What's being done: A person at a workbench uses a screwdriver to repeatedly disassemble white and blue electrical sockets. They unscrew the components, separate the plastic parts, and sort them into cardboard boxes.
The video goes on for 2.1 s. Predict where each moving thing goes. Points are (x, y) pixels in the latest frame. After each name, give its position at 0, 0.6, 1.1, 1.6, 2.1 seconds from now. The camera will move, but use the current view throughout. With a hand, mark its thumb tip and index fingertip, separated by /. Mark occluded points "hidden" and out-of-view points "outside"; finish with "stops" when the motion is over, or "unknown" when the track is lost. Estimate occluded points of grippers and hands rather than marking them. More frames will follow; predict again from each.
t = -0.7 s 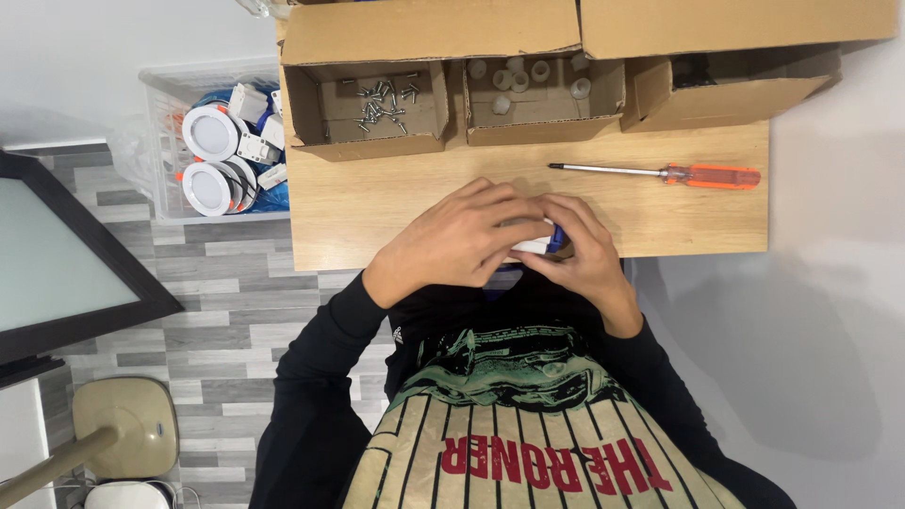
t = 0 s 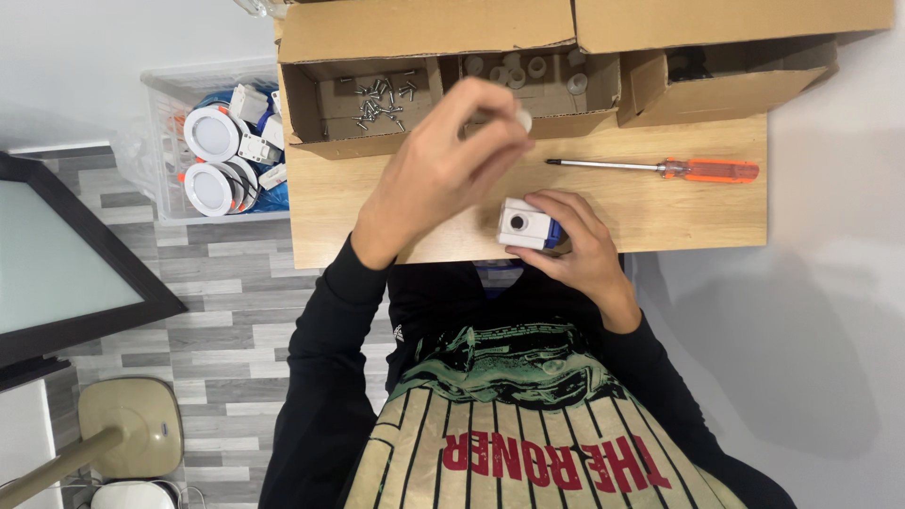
white and blue electrical socket: (529, 226) (533, 226) (537, 224) (505, 185) (504, 184)
orange-handled screwdriver: (662, 168) (662, 168) (662, 168) (672, 183) (653, 213)
left hand: (529, 147)/(515, 135) (551, 225)/(547, 198) (554, 250)/(559, 220) (528, 209)/(528, 175) (524, 209)/(527, 176)
right hand: (511, 249)/(529, 197) (533, 263)/(560, 194) (680, 182)/(715, 144) (717, 203)/(735, 196) (728, 221)/(732, 214)

